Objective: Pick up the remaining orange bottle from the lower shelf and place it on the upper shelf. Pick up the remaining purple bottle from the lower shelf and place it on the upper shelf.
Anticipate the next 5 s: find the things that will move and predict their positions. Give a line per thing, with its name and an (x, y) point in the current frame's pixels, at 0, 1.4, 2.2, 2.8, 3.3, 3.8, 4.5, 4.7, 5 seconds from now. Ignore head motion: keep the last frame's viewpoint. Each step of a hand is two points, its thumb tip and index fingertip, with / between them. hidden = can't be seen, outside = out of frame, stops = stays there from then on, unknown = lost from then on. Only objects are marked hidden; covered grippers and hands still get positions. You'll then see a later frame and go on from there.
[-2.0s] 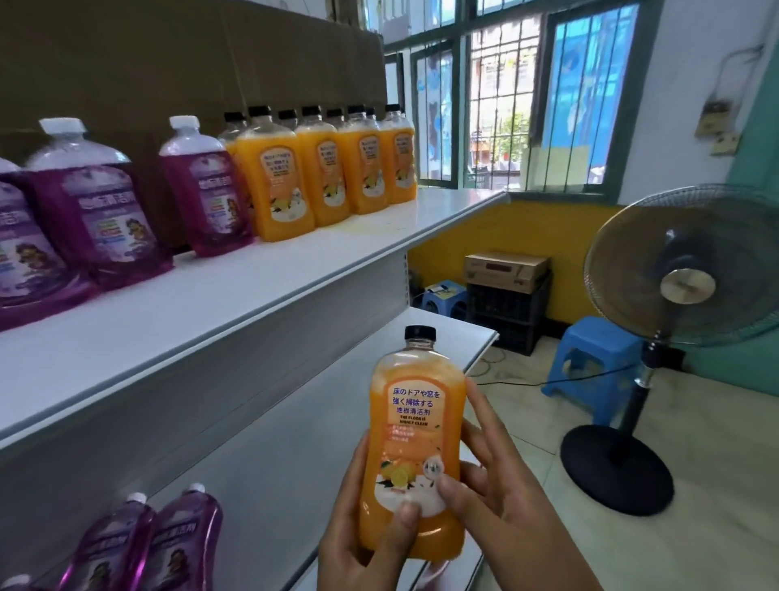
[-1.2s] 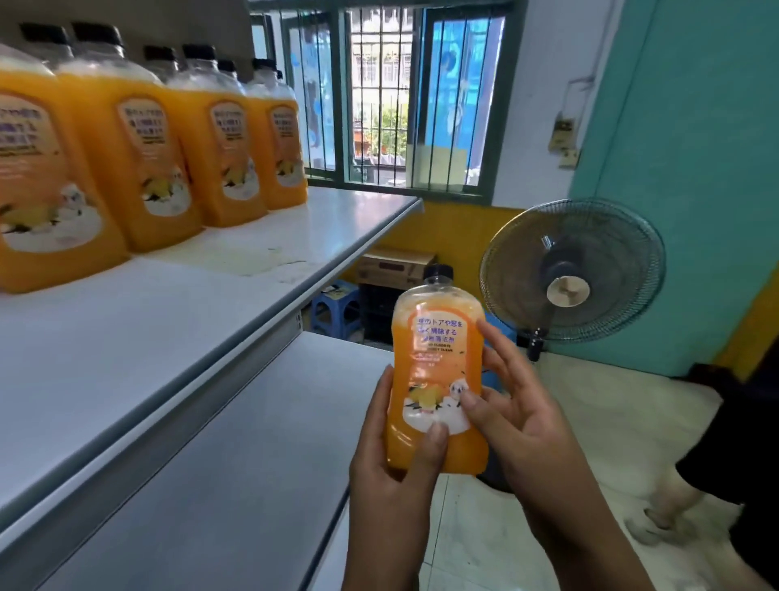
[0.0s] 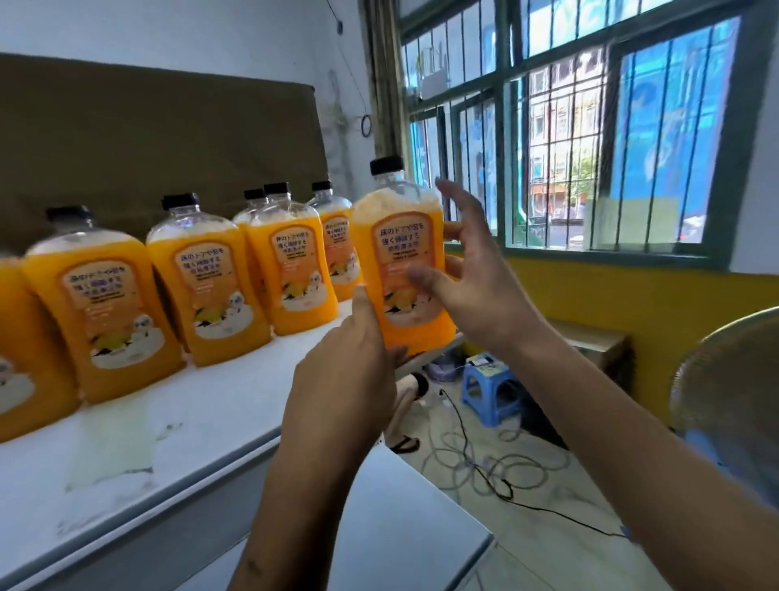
orange bottle with black cap: (404, 262) (365, 243) stops
left hand: (407, 342)/(369, 266) (301, 566)/(325, 527) outside outside outside unknown
right hand: (405, 265)/(439, 178) (419, 428)/(413, 399) outside outside outside unknown

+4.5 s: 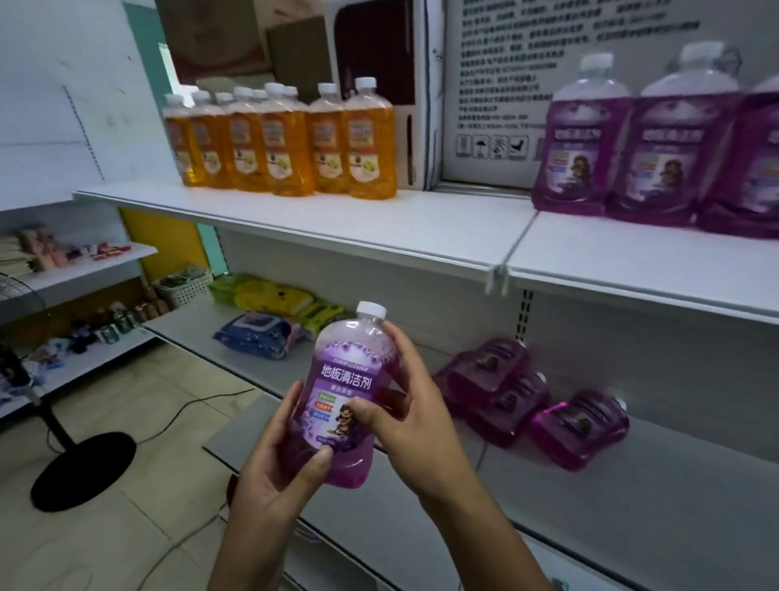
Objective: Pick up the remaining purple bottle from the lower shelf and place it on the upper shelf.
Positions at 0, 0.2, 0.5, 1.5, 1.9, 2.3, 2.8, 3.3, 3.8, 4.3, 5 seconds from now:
purple floor cleaner bottle: (342, 400) (291, 368) (310, 352) outside outside (581, 164) (549, 149) (548, 147) (539, 152) stops
left hand: (336, 459)/(310, 388) (288, 428)/(256, 359) (294, 418)/(269, 335) outside/(764, 317) outside (577, 256)/(577, 159) (535, 222)/(527, 205) (532, 221)/(517, 220) (492, 218)/(508, 197) (558, 438)/(571, 423) (598, 446)/(563, 392)
right hand: (353, 402)/(377, 325) (297, 370)/(313, 294) (313, 362)/(338, 284) outside outside (581, 183)/(590, 39) (564, 175)/(551, 70) (559, 168)/(555, 68) (568, 181)/(580, 112) (614, 485)/(605, 456) (604, 450)/(614, 434)

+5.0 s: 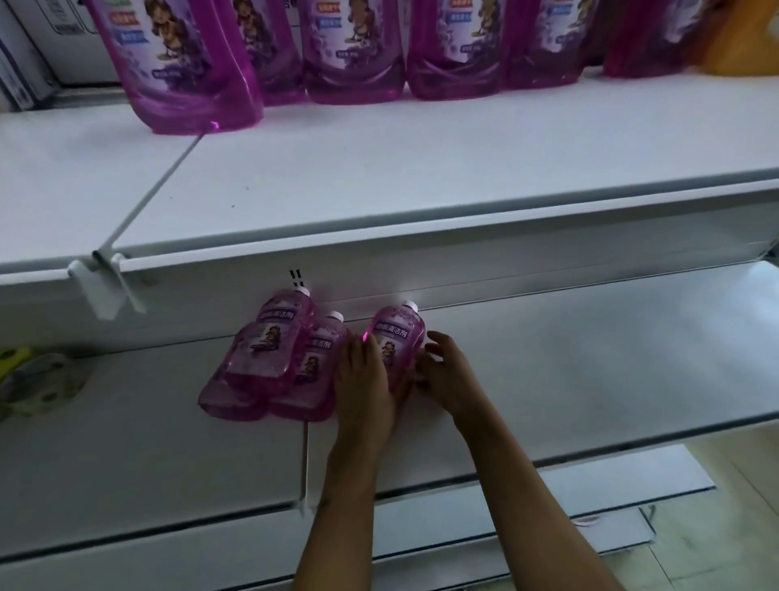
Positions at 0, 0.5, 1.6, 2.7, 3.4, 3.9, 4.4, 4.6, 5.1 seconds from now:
purple floor cleaner bottle: (394, 345) (404, 377) (286, 554) outside outside stops
purple floor cleaner bottle: (312, 369) (312, 369) (312, 369) (312, 369) (312, 369) (312, 369) (308, 380) (322, 400) (349, 454)
left hand: (414, 367)/(368, 328) (410, 419)/(378, 352) outside/(221, 464) (307, 129)/outside outside (278, 450)/(280, 440) (309, 418)/(276, 393) (329, 430)/(286, 391) (379, 561)/(340, 437)
right hand: (420, 361)/(423, 340) (410, 396)/(431, 364) outside/(376, 381) (329, 15)/outside outside (355, 418)/(351, 385) (326, 341)/(336, 323) (355, 375)/(368, 344) (359, 419)/(384, 369)

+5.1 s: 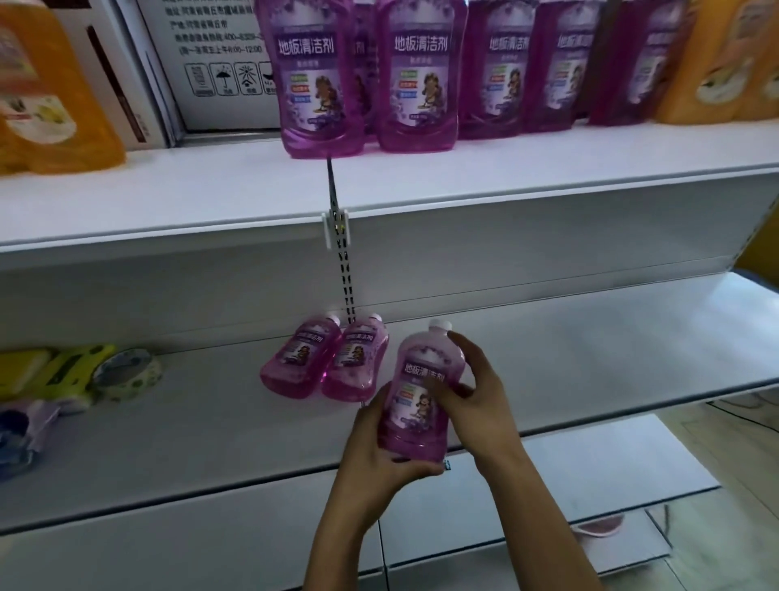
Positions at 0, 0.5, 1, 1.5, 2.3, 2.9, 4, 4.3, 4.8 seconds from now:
purple floor cleaner bottle: (421, 395) (332, 428) (354, 451) (560, 343) (776, 10) (532, 54) (504, 71) stops
left hand: (450, 476)/(408, 388) (374, 461)/(323, 382) (389, 492)/(335, 389) (543, 431)/(501, 310) (760, 133)/outside (603, 118)/(550, 64) (412, 416)/(372, 394) (381, 382)/(333, 354) (373, 385)/(323, 352)
right hand: (423, 373)/(441, 333) (362, 393)/(380, 324) (382, 432)/(414, 332) (543, 333)/(598, 231) (756, 67)/outside (570, 75)/outside (482, 395)/(473, 367) (404, 369)/(411, 333) (358, 339)/(365, 327)

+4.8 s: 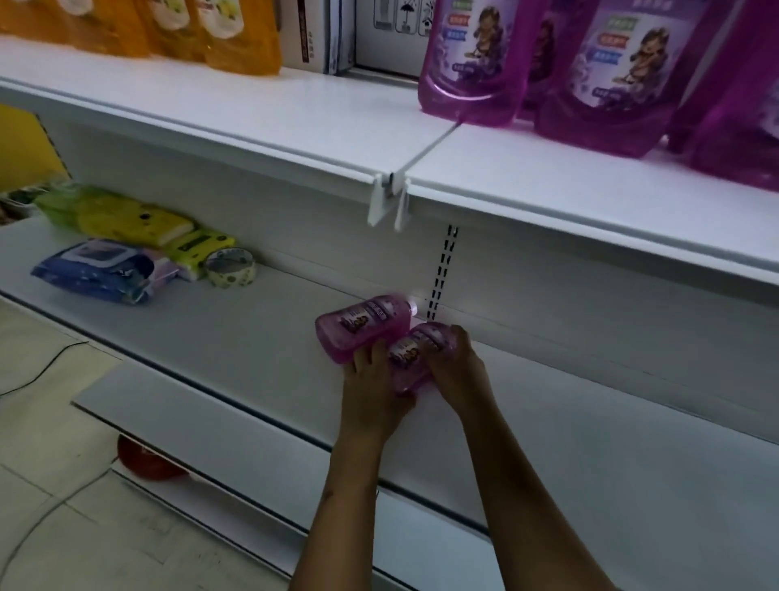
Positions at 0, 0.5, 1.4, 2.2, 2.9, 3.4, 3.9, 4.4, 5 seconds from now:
purple floor cleaner bottle: (417, 355) (517, 462) outside hidden outside outside stops
purple floor cleaner bottle: (364, 325) (364, 325) (364, 325) (364, 325) (364, 325) (364, 325) (364, 325) (370, 328) (366, 354)
left hand: (412, 395)/(381, 334) (502, 517)/(482, 442) unknown
right hand: (420, 340)/(436, 331) (536, 473)/(572, 440) outside/(775, 472) unknown

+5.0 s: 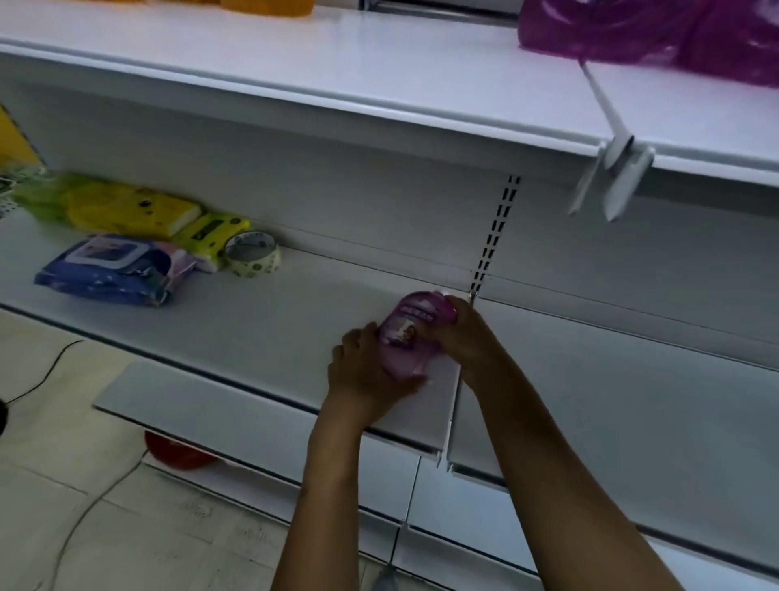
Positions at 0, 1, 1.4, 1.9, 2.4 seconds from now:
purple floor cleaner bottle: (414, 333) (758, 586) hidden hidden outside
left hand: (424, 377)/(372, 321) outside/(734, 555) unknown
right hand: (415, 331)/(421, 309) outside unknown

